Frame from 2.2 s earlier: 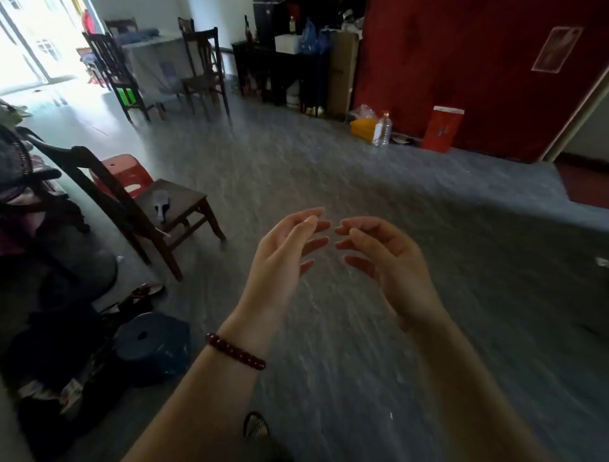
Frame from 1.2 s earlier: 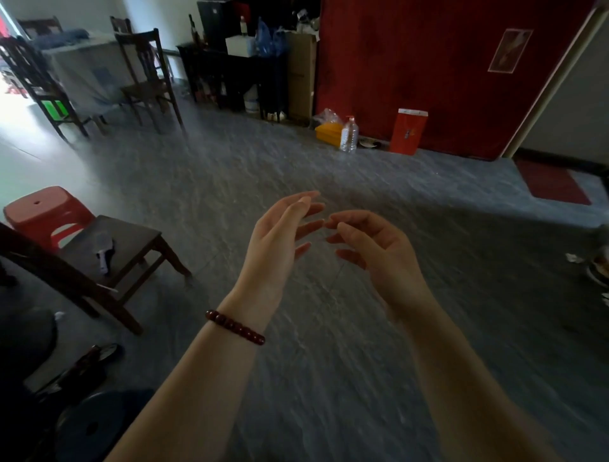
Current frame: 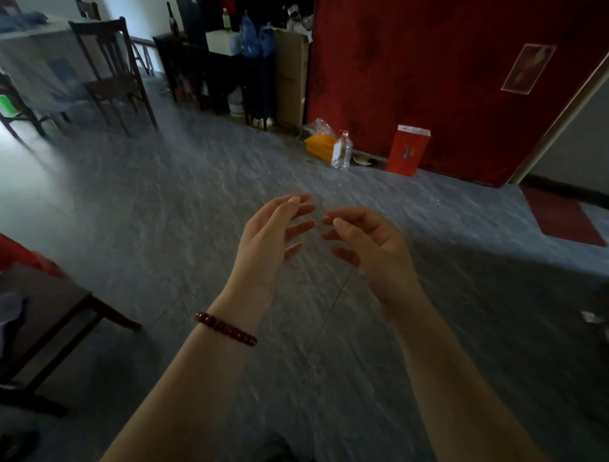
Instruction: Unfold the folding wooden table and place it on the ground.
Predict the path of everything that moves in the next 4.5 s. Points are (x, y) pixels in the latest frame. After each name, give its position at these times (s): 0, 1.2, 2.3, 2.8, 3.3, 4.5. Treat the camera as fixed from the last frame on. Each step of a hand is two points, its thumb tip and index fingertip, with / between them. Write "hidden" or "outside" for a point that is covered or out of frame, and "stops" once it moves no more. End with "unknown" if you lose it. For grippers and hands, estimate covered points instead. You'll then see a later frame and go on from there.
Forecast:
left hand: (296, 198)/(315, 195) (163, 61)/(173, 59) (54, 22)/(63, 22) (30, 18)/(39, 19) (31, 9)/(37, 9) outside
right hand: (334, 221)/(327, 215) (184, 68)/(179, 64) (72, 25)/(67, 21) (45, 21)/(40, 18) (43, 9)/(39, 7) outside

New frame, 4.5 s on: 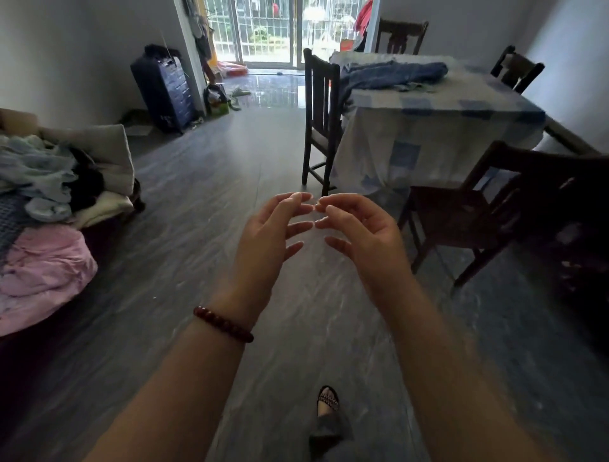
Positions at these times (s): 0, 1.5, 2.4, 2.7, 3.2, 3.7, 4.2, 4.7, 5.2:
left hand: (296, 195)/(317, 196) (258, 33)/(268, 37) (276, 8)/(280, 7) outside outside outside outside outside outside
right hand: (328, 208)/(321, 202) (273, 41)/(269, 39) (285, 11)/(283, 8) outside outside outside outside outside outside

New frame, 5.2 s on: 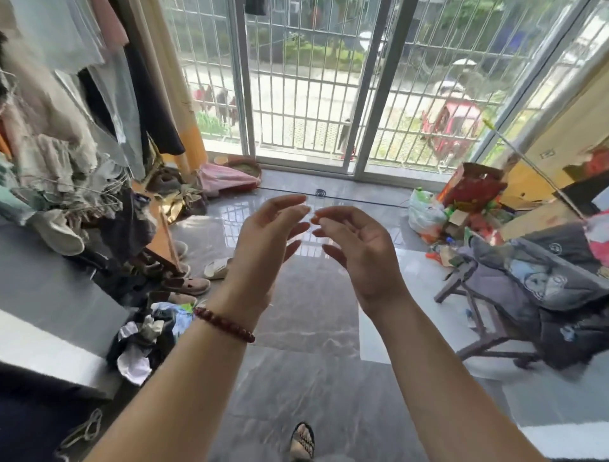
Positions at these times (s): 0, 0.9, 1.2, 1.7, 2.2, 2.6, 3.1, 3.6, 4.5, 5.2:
left hand: (308, 209)/(312, 198) (258, 58)/(259, 53) (237, 47)/(238, 45) (196, 30)/(194, 30) (133, 19)/(132, 16) (96, 24)/(93, 17) (72, 18)/(64, 12) (71, 51)/(68, 49) (91, 133)/(89, 133) (107, 163)/(97, 165)
right hand: (317, 221)/(315, 214) (263, 63)/(259, 58) (243, 53)/(239, 47) (199, 31)/(198, 25) (137, 18)/(135, 15) (106, 21)/(103, 18) (78, 21)/(74, 22) (80, 51)/(77, 51) (99, 137)/(94, 136) (104, 159)/(90, 164)

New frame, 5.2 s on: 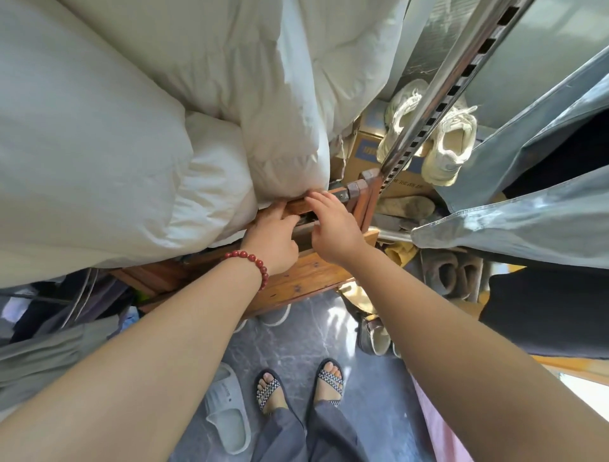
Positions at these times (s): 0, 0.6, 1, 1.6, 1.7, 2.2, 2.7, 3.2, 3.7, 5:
folding wooden table: (276, 274) (285, 284) (288, 290) (289, 309) (290, 315) (310, 351) (325, 379) (354, 457) outside outside
left hand: (293, 237)/(300, 212) (288, 274)/(298, 236) (276, 307)/(284, 263) (275, 336)/(271, 322) (278, 343)/(272, 327) (304, 401)/(291, 376) outside outside outside unknown
right hand: (320, 224)/(306, 196) (312, 258)/(309, 249) (303, 282)/(300, 273) (302, 323)/(308, 325) (305, 332)/(309, 333) (329, 405)/(336, 399) outside outside outside unknown

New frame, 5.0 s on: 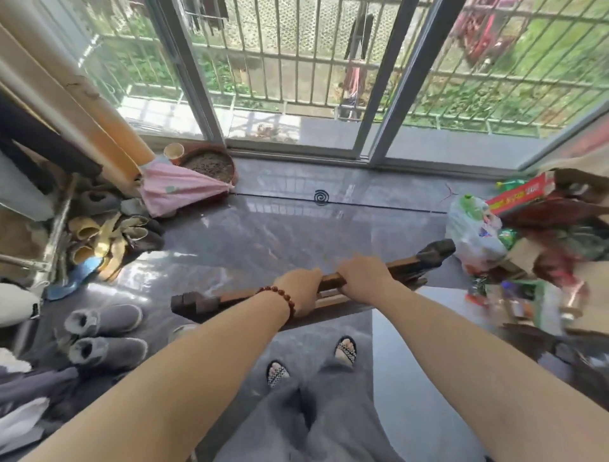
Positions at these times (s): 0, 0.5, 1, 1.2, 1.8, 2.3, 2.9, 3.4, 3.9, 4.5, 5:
folding wooden table: (322, 293) (365, 312) (381, 302) (381, 301) (380, 298) (373, 297) (362, 293) (364, 280) (366, 279) (365, 280) (363, 275)
left hand: (318, 290)/(316, 280) (353, 304)/(356, 298) (371, 299)/(374, 296) (376, 301)/(374, 296) (374, 301)/(371, 296) (366, 304)/(360, 305) (354, 299)/(348, 302) (362, 300)/(360, 314) (362, 306)/(359, 315) (358, 306)/(358, 309) (356, 305)/(357, 313)
right hand: (339, 281)/(343, 278) (376, 306)/(376, 301) (388, 297)/(388, 293) (389, 294)/(388, 290) (395, 295)/(395, 284) (379, 293)/(375, 301) (365, 276)/(363, 278) (360, 273)/(358, 278) (352, 293)/(353, 299) (352, 289)/(364, 297) (349, 287)/(353, 292)

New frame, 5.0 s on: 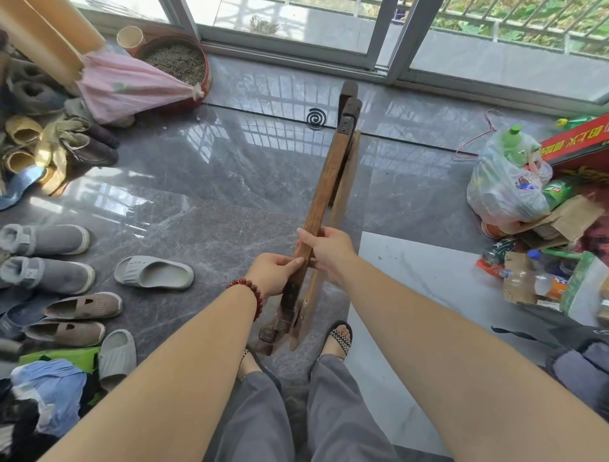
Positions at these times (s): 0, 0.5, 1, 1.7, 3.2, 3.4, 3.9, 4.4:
folding wooden table: (321, 214) (330, 225) (314, 237) (348, 269) (342, 324) (340, 315) (339, 304) (339, 292)
left hand: (302, 258)/(304, 269) (324, 271)/(328, 283) (310, 306)/(314, 294) (343, 353)/(347, 323) (333, 366)/(327, 334) (330, 366)/(311, 330) (324, 344)/(319, 333) (323, 338)/(314, 323)
right hand: (296, 231)/(300, 238) (311, 245)/(315, 250) (301, 291)/(305, 290) (352, 341)/(354, 327) (338, 367)/(348, 355) (337, 365)/(355, 358) (335, 349)/(342, 345) (335, 337)/(339, 337)

